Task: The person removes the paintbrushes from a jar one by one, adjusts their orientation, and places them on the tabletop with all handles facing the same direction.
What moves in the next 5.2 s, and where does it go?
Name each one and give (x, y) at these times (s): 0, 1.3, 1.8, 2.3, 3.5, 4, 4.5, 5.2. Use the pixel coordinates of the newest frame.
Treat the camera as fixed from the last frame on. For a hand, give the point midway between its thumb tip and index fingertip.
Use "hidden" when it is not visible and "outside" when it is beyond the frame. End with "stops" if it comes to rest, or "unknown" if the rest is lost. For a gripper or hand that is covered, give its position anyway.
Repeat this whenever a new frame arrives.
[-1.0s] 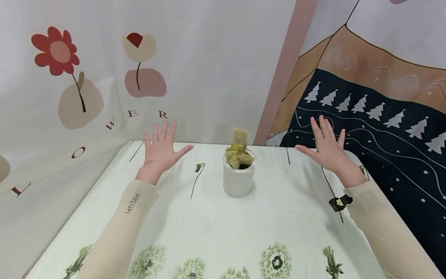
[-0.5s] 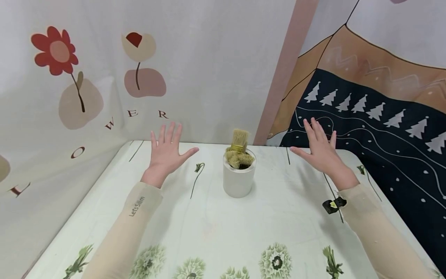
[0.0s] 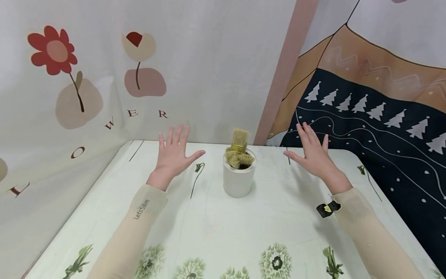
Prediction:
orange-handled paintbrush: (246, 160) (246, 160) (246, 160) (247, 160) (247, 156) (254, 147) (270, 133) (278, 139)
left hand: (189, 138) (217, 149) (228, 158) stops
right hand: (286, 138) (260, 149) (251, 155) (244, 162) (248, 152) (258, 139) (277, 120) (283, 124)

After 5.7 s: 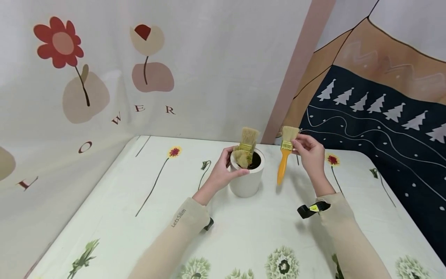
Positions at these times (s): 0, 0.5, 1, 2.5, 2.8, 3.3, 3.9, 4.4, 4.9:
orange-handled paintbrush: (286, 153) (281, 170) (279, 176) (282, 178) (282, 179) (289, 187) stops
right hand: (287, 138) (281, 154) (278, 161) (278, 161) (278, 158) (278, 151) (274, 147) (271, 145) (265, 144)

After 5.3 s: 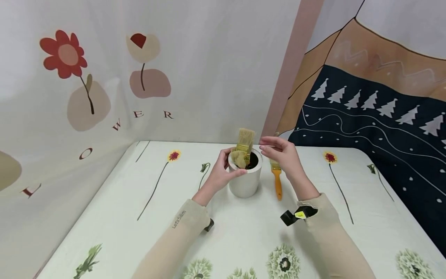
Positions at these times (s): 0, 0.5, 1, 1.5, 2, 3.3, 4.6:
orange-handled paintbrush: (244, 146) (244, 146) (243, 145) (244, 147) (246, 145) (260, 132) (280, 142)
right hand: (256, 143) (249, 144) (242, 145) (242, 149) (245, 147) (262, 122) (282, 131)

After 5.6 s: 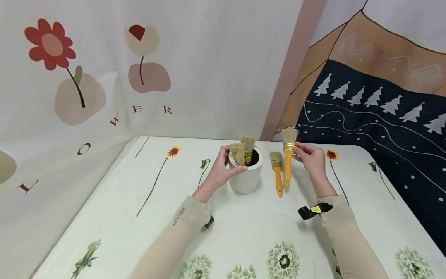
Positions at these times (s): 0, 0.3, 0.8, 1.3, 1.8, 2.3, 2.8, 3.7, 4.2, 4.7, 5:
orange-handled paintbrush: (289, 157) (289, 161) (289, 170) (288, 171) (284, 173) (282, 159) stops
right hand: (289, 145) (289, 150) (288, 160) (286, 163) (286, 164) (289, 158) (285, 150) (268, 143) (256, 141) (245, 141) (243, 146)

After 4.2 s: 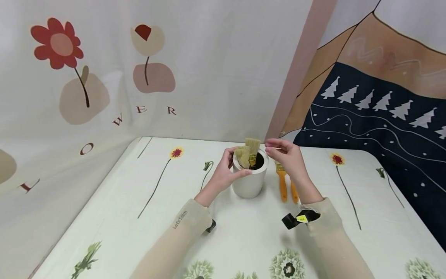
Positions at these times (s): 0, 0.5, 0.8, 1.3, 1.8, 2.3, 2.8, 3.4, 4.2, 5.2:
orange-handled paintbrush: (252, 158) (252, 158) (250, 151) (249, 151) (247, 149) (257, 148) (268, 135) (282, 130) (297, 136) (310, 158)
right hand: (261, 144) (250, 143) (248, 149) (248, 154) (249, 151) (260, 138) (275, 125) (290, 118) (305, 125) (313, 145)

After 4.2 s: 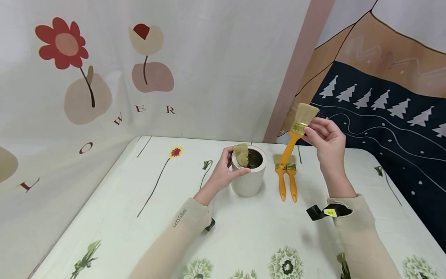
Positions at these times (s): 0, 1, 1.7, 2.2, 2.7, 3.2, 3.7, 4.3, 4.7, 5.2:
orange-handled paintbrush: (295, 135) (308, 156) (304, 177) (302, 178) (302, 178) (301, 181) stops
right hand: (303, 124) (312, 143) (305, 164) (301, 165) (300, 166) (301, 156) (288, 147) (267, 142) (254, 145) (245, 157)

